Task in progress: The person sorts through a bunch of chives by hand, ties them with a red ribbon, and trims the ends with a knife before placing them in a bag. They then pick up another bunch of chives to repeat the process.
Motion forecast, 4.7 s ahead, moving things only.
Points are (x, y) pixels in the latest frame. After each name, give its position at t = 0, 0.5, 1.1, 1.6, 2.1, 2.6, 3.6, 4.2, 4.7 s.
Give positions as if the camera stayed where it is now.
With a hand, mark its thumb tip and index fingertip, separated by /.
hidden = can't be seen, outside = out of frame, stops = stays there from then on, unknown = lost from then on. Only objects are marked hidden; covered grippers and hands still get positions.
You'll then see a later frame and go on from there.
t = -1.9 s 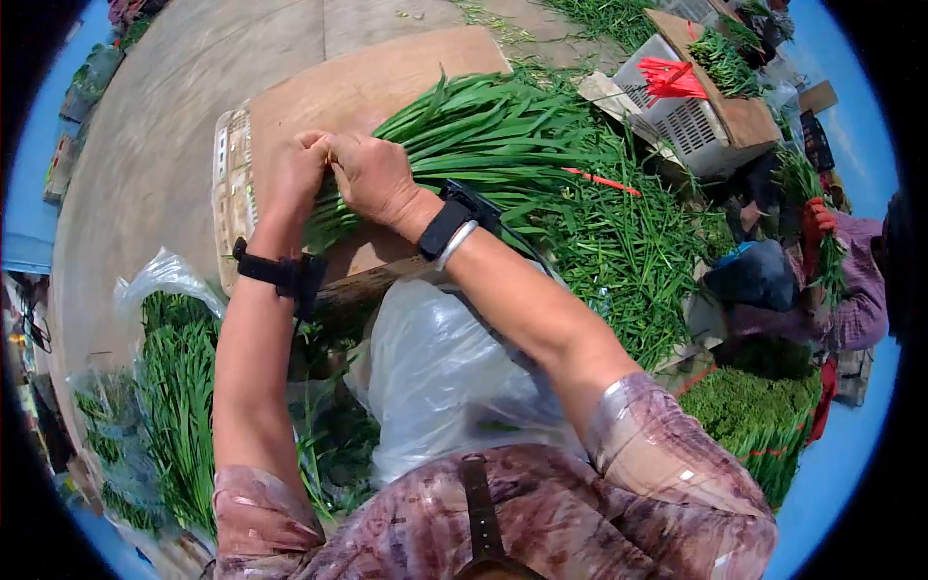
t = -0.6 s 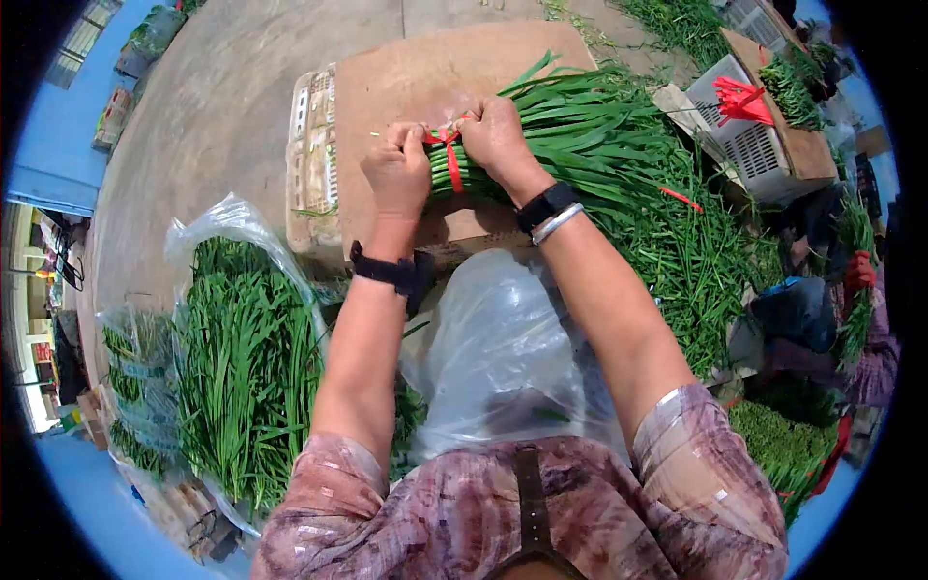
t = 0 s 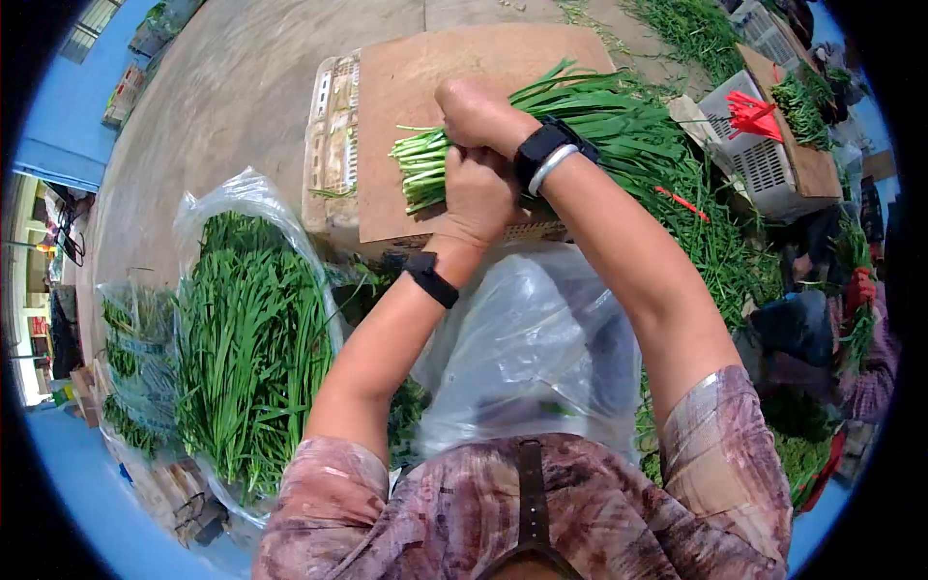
thick bundle of chives: (544, 133) (555, 133) (553, 135) (556, 131) (547, 133) (557, 132) (549, 134) (512, 158) (529, 135)
red ribbon: (477, 139) (477, 134) (479, 149) (478, 149) (473, 130) (479, 151) (429, 154) hidden hidden
knife with wooden handle: hidden hidden hidden hidden hidden hidden hidden (666, 346) (638, 338)
left hand: (508, 176)/(506, 159) (478, 158)/(486, 142) (475, 116)/(454, 109) (466, 132)/(459, 131) (507, 175)/(497, 156) (478, 108)/(469, 116) (388, 144)/(415, 134) (538, 191)/(567, 126) (565, 186)/(585, 96)
right hand: (449, 116)/(453, 109) (490, 158)/(494, 139) (493, 146)/(493, 138) (494, 111)/(496, 108) (478, 98)/(479, 81) (493, 137)/(489, 124) (447, 125)/(440, 93) (703, 307)/(698, 310) (620, 357)/(613, 376)

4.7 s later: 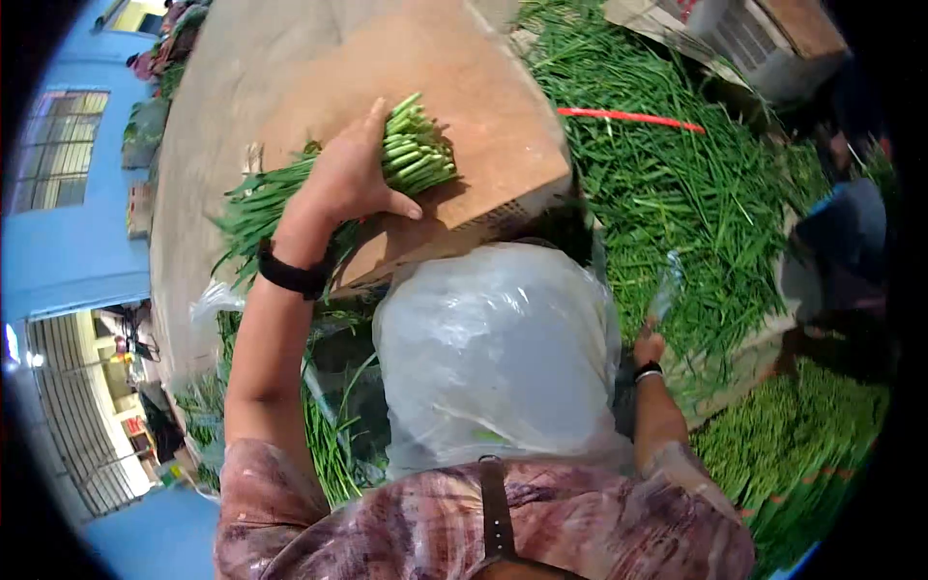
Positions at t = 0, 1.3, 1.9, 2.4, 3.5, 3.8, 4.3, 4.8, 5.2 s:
thick bundle of chives: (331, 186) (310, 216) (310, 217) (314, 215) (316, 209) (311, 206) (310, 208) (310, 212) (346, 258)
red ribbon: hidden hidden hidden hidden hidden hidden hidden (382, 208) (364, 192)
knife with wooden handle: (663, 294) (454, 168) (419, 158) (429, 158) (438, 134) (430, 124) (421, 118) (655, 128) (655, 295)
left hand: (408, 205)/(382, 97) (405, 177)/(390, 150) (422, 178)/(393, 152) (418, 176)/(396, 150) (406, 175)/(400, 151) (408, 177)/(397, 156) (407, 180)/(394, 151) (409, 187)/(390, 154) (374, 216)/(378, 165)
right hand: (646, 321)/(645, 343) (506, 271)/(516, 229) (464, 251)/(469, 213) (466, 253)/(467, 211) (465, 205)/(461, 190) (450, 205)/(451, 192) (446, 191)/(449, 186) (643, 216)/(649, 185) (649, 344)/(661, 342)

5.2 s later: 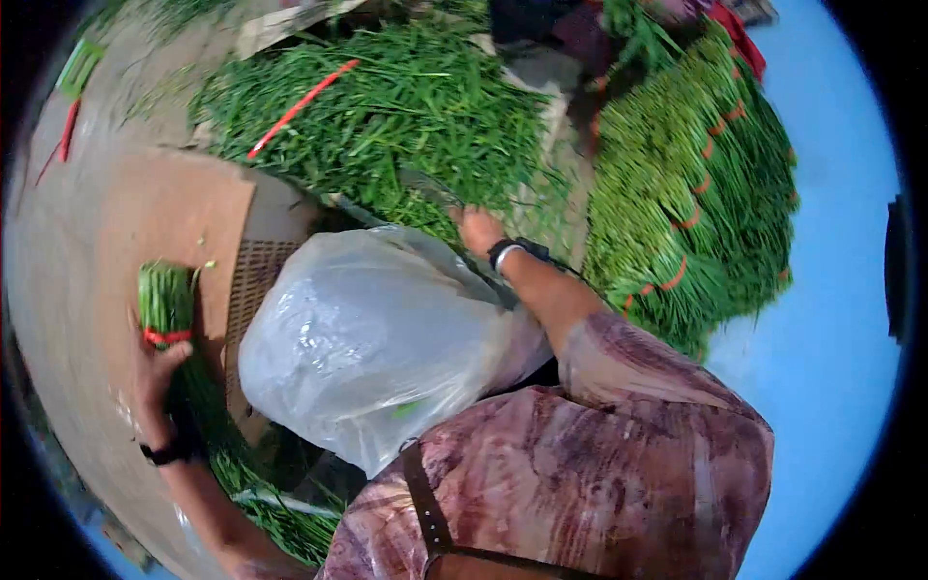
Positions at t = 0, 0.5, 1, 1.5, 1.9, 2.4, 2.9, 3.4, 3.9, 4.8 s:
thick bundle of chives: (196, 391) (207, 385) (821, 338) (689, 357) (647, 396) (616, 384) (628, 385) (637, 384) hidden hidden
red ribbon: (165, 336) (154, 363) (817, 299) (751, 338) (629, 387) (605, 374) (617, 372) (591, 386) hidden hidden
red ribbon: (300, 104) (300, 104) (300, 104) (300, 104) (300, 104) (300, 104) (300, 104) (300, 104) (300, 104) (317, 34)
left hand: (179, 343)/(158, 310) (182, 352)/(120, 292) (803, 296)/(823, 252) (743, 297)/(749, 221) (684, 244)/(678, 190) (654, 255)/(642, 209) (633, 244)/(622, 199) (604, 224)/(580, 170) (284, 225)/(262, 194) (153, 266)/(140, 230)
right hand: (463, 224)/(471, 213) (515, 212)/(533, 148) (785, 379)/(809, 267) (732, 367)/(734, 342) (652, 400)/(641, 372) (625, 389)/(615, 355) (631, 371)/(637, 360) (595, 370)/(600, 365) (451, 154)/(462, 163) (287, 6)/(272, 4)

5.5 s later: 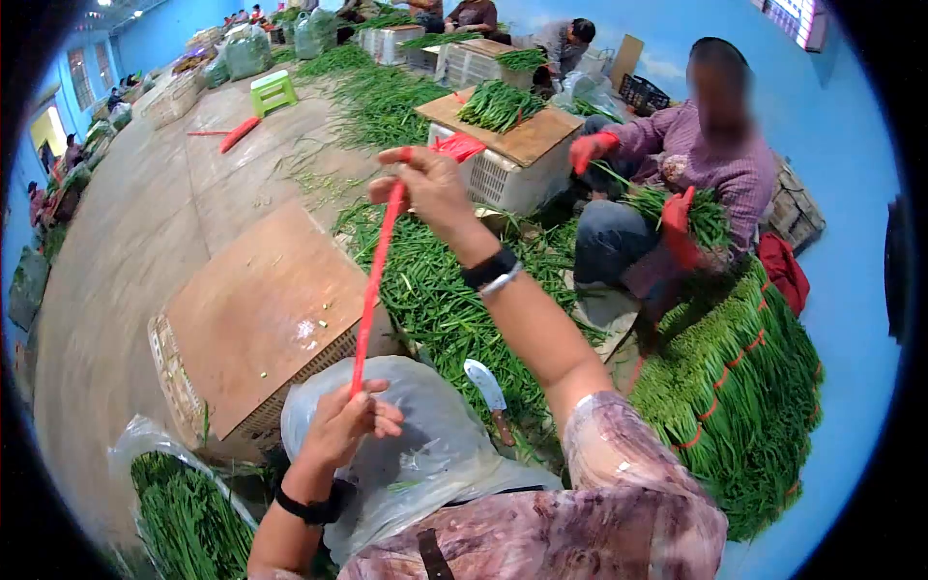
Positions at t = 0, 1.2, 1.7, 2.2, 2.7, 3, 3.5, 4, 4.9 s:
red ribbon: (374, 283) (248, 310) (258, 307) stops
loose handful of chives: hidden hidden hidden (259, 579) (275, 577) (273, 573) (246, 571) (239, 572) (207, 463)
left hand: (364, 392)/(387, 388) (247, 364)/(270, 369) outside outside outside outside outside outside outside
right hand: (402, 164)/(383, 157) (251, 316)/(243, 305) (216, 362)/(205, 358) outside outside outside outside outside (178, 443)/(173, 441)

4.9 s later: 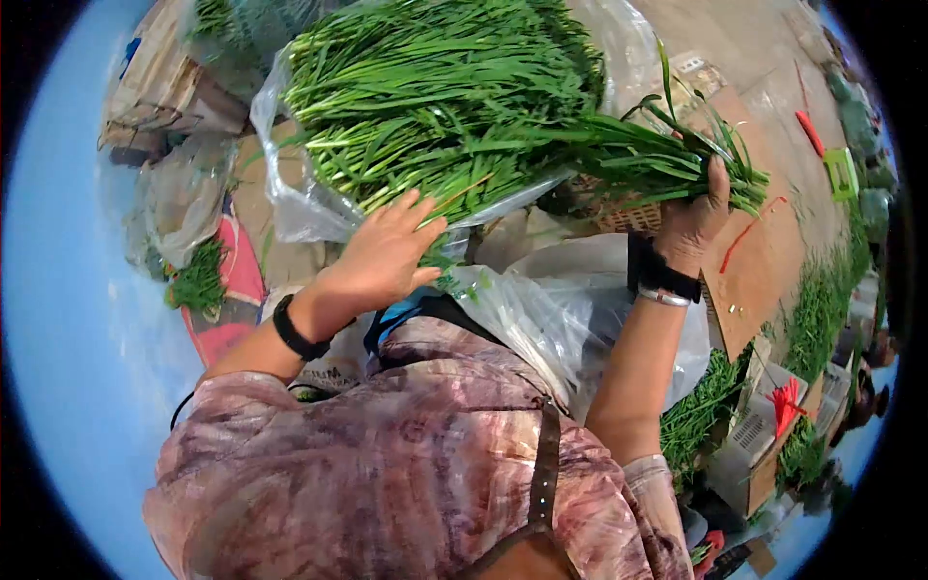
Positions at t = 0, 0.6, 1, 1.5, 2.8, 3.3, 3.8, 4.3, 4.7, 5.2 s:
loose handful of chives: (652, 159) (701, 305) (679, 387) (682, 408) (659, 394) (659, 392) (673, 408) (672, 410) (661, 393) (665, 396)
left hand: (433, 274)/(444, 220) (800, 271)/(773, 305) (729, 393)/(703, 428) (655, 426)/(654, 416) (650, 424)/(638, 416) (655, 419)/(642, 417) stops
right hand: (716, 160)/(698, 133) (826, 315)/(819, 293) (775, 345)/(771, 341) (743, 456)/(745, 414) (703, 412)/(700, 411) (693, 400)/(696, 404) (690, 417)/(691, 426) (693, 424)/(700, 429) (696, 413)/(702, 406) (704, 416)/(702, 412)

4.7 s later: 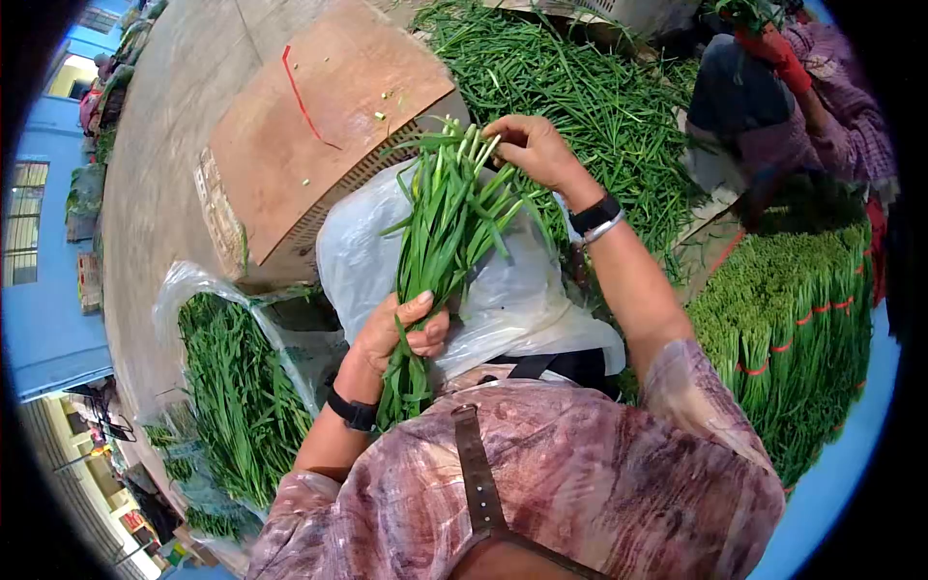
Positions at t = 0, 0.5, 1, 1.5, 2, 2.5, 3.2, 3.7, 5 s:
loose handful of chives: (436, 246) (437, 244) (440, 247) (440, 249) (440, 249) (452, 255) (461, 249) (446, 259) (448, 252)
left hand: (426, 290)/(442, 298) (426, 292)/(441, 294) (428, 293)/(444, 291) (428, 295)/(443, 291) (444, 304)/(445, 300) (448, 321)/(451, 317) (454, 320)/(452, 284) (445, 310)/(445, 302) (441, 304)/(435, 292)
right hand: (495, 149)/(486, 139) (495, 138)/(491, 140) (512, 188)/(511, 185) (517, 197)/(522, 200) (531, 129)/(542, 102) (487, 135)/(495, 128) (475, 146)/(496, 146) (580, 75)/(599, 72) (496, 169)/(506, 165)

